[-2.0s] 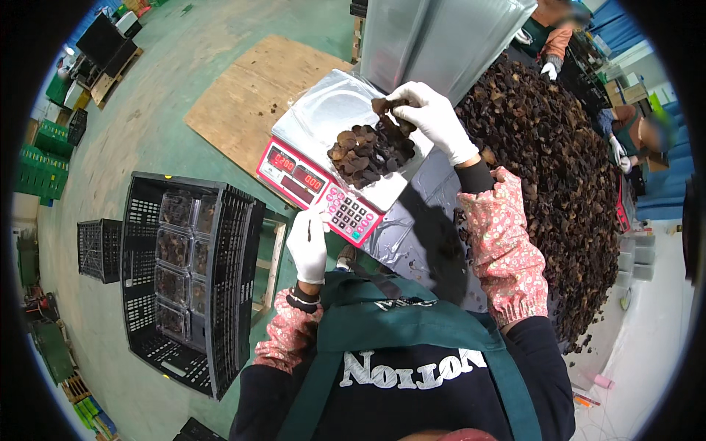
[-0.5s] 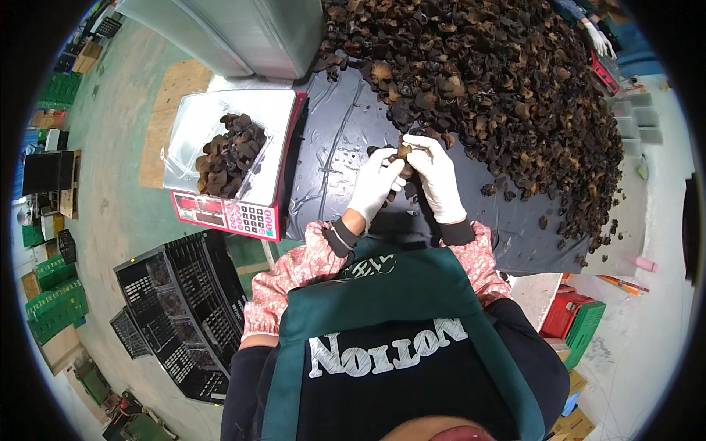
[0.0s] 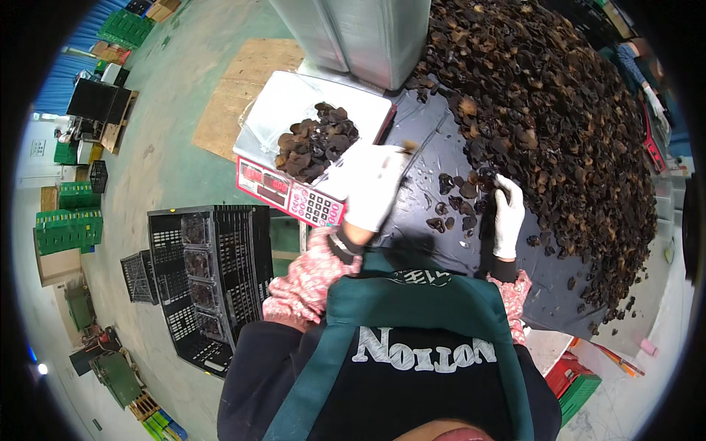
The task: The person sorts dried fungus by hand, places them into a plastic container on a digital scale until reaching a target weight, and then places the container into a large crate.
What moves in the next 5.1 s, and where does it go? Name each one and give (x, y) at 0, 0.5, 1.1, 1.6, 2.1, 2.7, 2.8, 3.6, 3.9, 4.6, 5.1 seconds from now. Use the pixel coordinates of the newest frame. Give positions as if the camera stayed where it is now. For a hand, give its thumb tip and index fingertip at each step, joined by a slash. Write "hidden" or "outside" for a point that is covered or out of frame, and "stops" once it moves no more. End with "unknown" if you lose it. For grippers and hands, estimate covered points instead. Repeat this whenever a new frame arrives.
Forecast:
clear plastic clamshell container: (309, 137) (309, 137) (309, 137) (304, 143) (313, 142) (315, 151) (319, 152) (269, 229) (192, 338) (228, 340) hidden
left hand: (397, 163)/(395, 154) (280, 123)/(276, 115) (277, 213)/(280, 201) (293, 186)/(289, 172) (293, 188)/(288, 170) (278, 184)/(281, 170) (260, 213)/(274, 207) (257, 248)/(258, 235) (192, 344)/(193, 338) (217, 322)/(228, 330) (222, 14)/(230, 7)
right hand: (499, 189)/(500, 176) (511, 190)/(510, 181) (376, 92)/(374, 90) (328, 43)/(316, 66) (365, 136)/(369, 145) (366, 161)/(363, 171) (401, 159)/(392, 168) (300, 199)/(293, 184) (319, 227)/(314, 223) (338, 223)/(322, 212) (421, 235)/(423, 221)

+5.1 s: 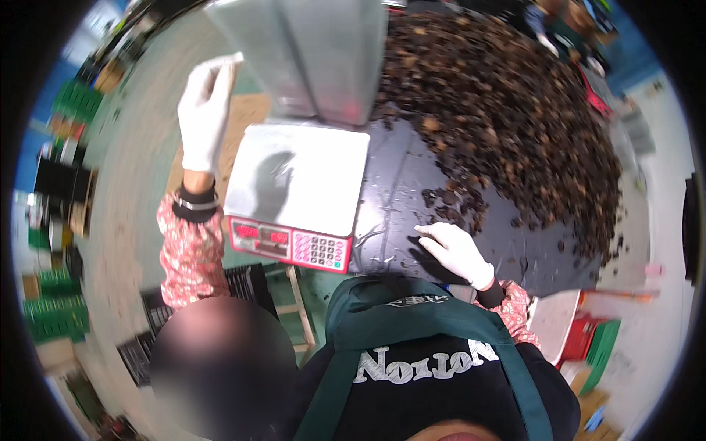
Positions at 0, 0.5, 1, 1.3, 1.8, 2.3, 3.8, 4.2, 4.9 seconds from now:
clear plastic clamshell container: hidden hidden outside (231, 111) (299, 177) (294, 183) stops
handful of dark dried fungus: hidden hidden hidden hidden hidden hidden (447, 214) (457, 204) (329, 156)
small bunch of dried fungus: hidden (433, 227) (433, 227) (433, 227) (433, 227) (433, 227) (433, 227) (432, 226) (309, 195)
left hand: (224, 72)/(227, 65) outside outside (289, 166)/(285, 172) (345, 215)/(345, 207) (418, 200)/(415, 187) (410, 238)/(415, 220) (418, 229)/(418, 220) (297, 196)/(289, 183)
right hand: (419, 243)/(417, 231) (464, 272)/(465, 266) (459, 249)/(461, 241) (467, 229)/(481, 214) (450, 195)/(456, 187) (470, 203)/(481, 185) (441, 225)/(447, 193) (455, 189)/(455, 188) (338, 143)/(334, 145)

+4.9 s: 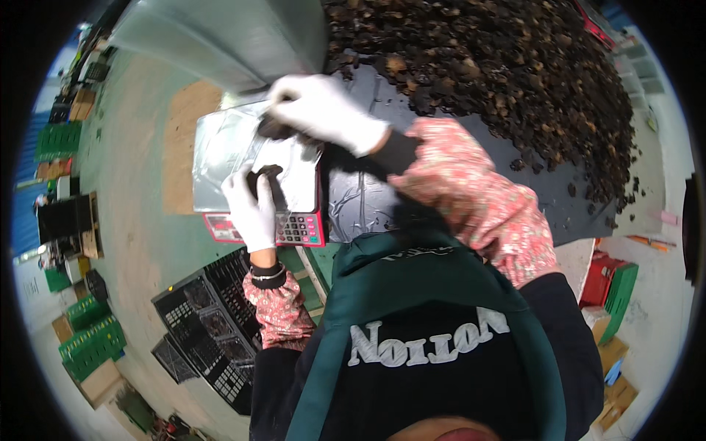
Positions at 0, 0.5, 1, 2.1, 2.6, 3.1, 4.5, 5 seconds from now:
small bunch of dried fungus: hidden hidden (420, 145) (381, 160) (374, 171) (380, 181) hidden hidden
few dark dried fungus pieces: hidden hidden hidden (417, 175) (426, 177) (419, 172) (545, 246) (332, 149)
left hand: (258, 177)/(245, 165) (255, 174)/(245, 154) (419, 143)/(417, 129) (375, 157)/(376, 142) (369, 174)/(372, 155) (372, 176)/(375, 168) (525, 233)/(525, 236) (241, 199)/(234, 184)
right hand: (281, 108)/(279, 112) (398, 125)/(398, 118) (469, 137)/(463, 129) (424, 161)/(414, 150) (432, 166)/(428, 160) (422, 173)/(419, 166) (555, 245)/(554, 232) (334, 160)/(321, 150)

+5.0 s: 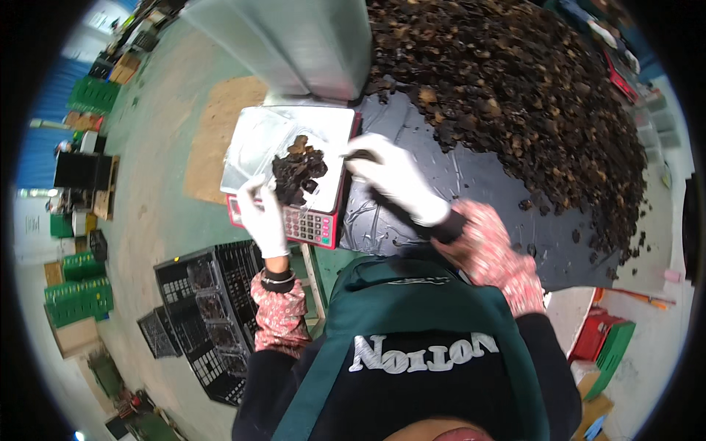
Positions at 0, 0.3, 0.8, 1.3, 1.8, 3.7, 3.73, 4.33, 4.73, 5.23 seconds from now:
few dark dried fungus pieces: (359, 157) (302, 140) hidden hidden hidden hidden hidden hidden hidden hidden
small bunch of dried fungus: hidden hidden hidden hidden hidden (416, 165) (418, 164) (286, 174) hidden hidden
left hand: (269, 185)/(266, 172) (272, 193)/(259, 166) (393, 160)/(399, 143) (393, 117)/(385, 98) (395, 113)/(394, 105) (424, 168)/(414, 164) (425, 167)/(415, 164) (290, 175)/(273, 163) (281, 178)/(278, 160) (285, 179)/(274, 163)
right hand: (359, 166)/(349, 155) (286, 188)/(276, 166) (428, 125)/(422, 108) (464, 192)/(473, 165) (446, 137)/(446, 123) (447, 169)/(450, 164) (451, 170)/(453, 165) (365, 135)/(367, 129) (314, 133)/(318, 121) (296, 148)/(298, 136)

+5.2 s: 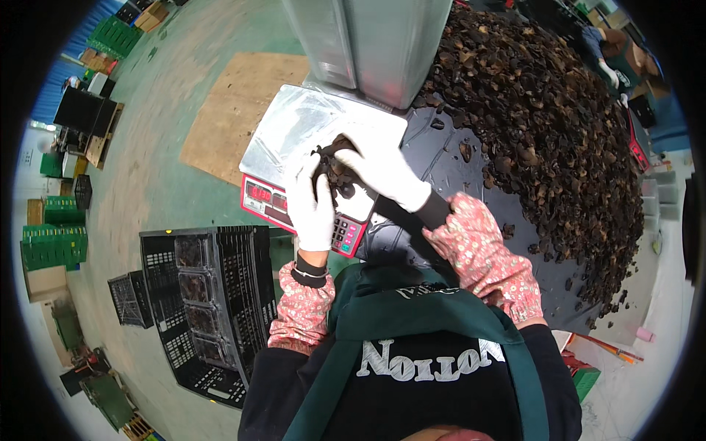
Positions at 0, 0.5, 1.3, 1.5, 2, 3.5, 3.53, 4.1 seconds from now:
handful of brown dried fungus: hidden hidden (453, 219) (444, 219) (456, 221) (475, 247) (477, 248) (464, 214)
dried fungus scraps: hidden hidden (495, 254) (495, 254) (495, 254) (517, 263) (517, 263) (536, 344)
left hand: (320, 178)/(313, 157) (290, 189)/(286, 175) (443, 214)/(450, 200) (439, 210)/(441, 200) (453, 224)/(450, 215) (489, 229)/(492, 238) (492, 233)/(496, 240) (466, 218)/(466, 206)
right hand: (343, 149)/(347, 135) (368, 293)/(340, 284) (520, 274)/(523, 261) (500, 245)/(517, 231) (507, 224)/(515, 216) (512, 261)/(517, 250) (512, 261)/(518, 249) (534, 346)/(547, 342)

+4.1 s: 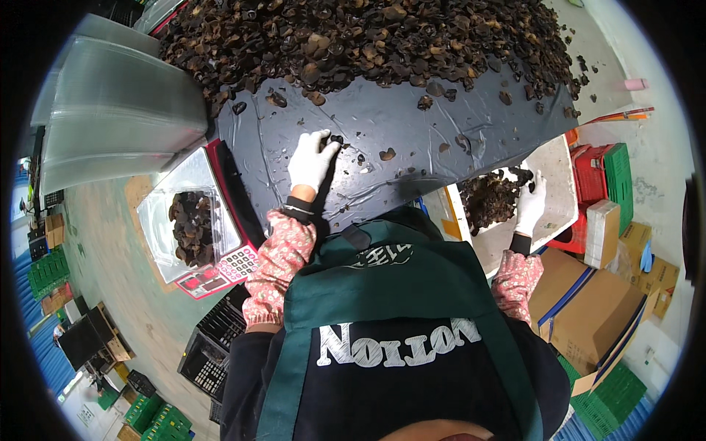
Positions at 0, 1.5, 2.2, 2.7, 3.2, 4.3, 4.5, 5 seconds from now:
handful of brown dried fungus: (330, 142) (205, 246) hidden hidden hidden hidden hidden hidden
clump of dark dried fungus: hidden hidden hidden hidden hidden (179, 213) (179, 202) (226, 167)
left hand: (333, 143)/(326, 134) (210, 238)/(197, 228) (200, 234)/(168, 239) (207, 234)/(180, 226) (308, 179)/(314, 173) (277, 231)/(287, 216) (281, 231)/(291, 217) (250, 210)/(250, 190)
right hand: (525, 180)/(535, 165) (263, 175)/(260, 169) (210, 199)/(189, 186) (365, 121)/(361, 118) (322, 184)/(317, 174) (194, 198)/(184, 190) (174, 209)/(165, 202) (228, 154)/(222, 163)

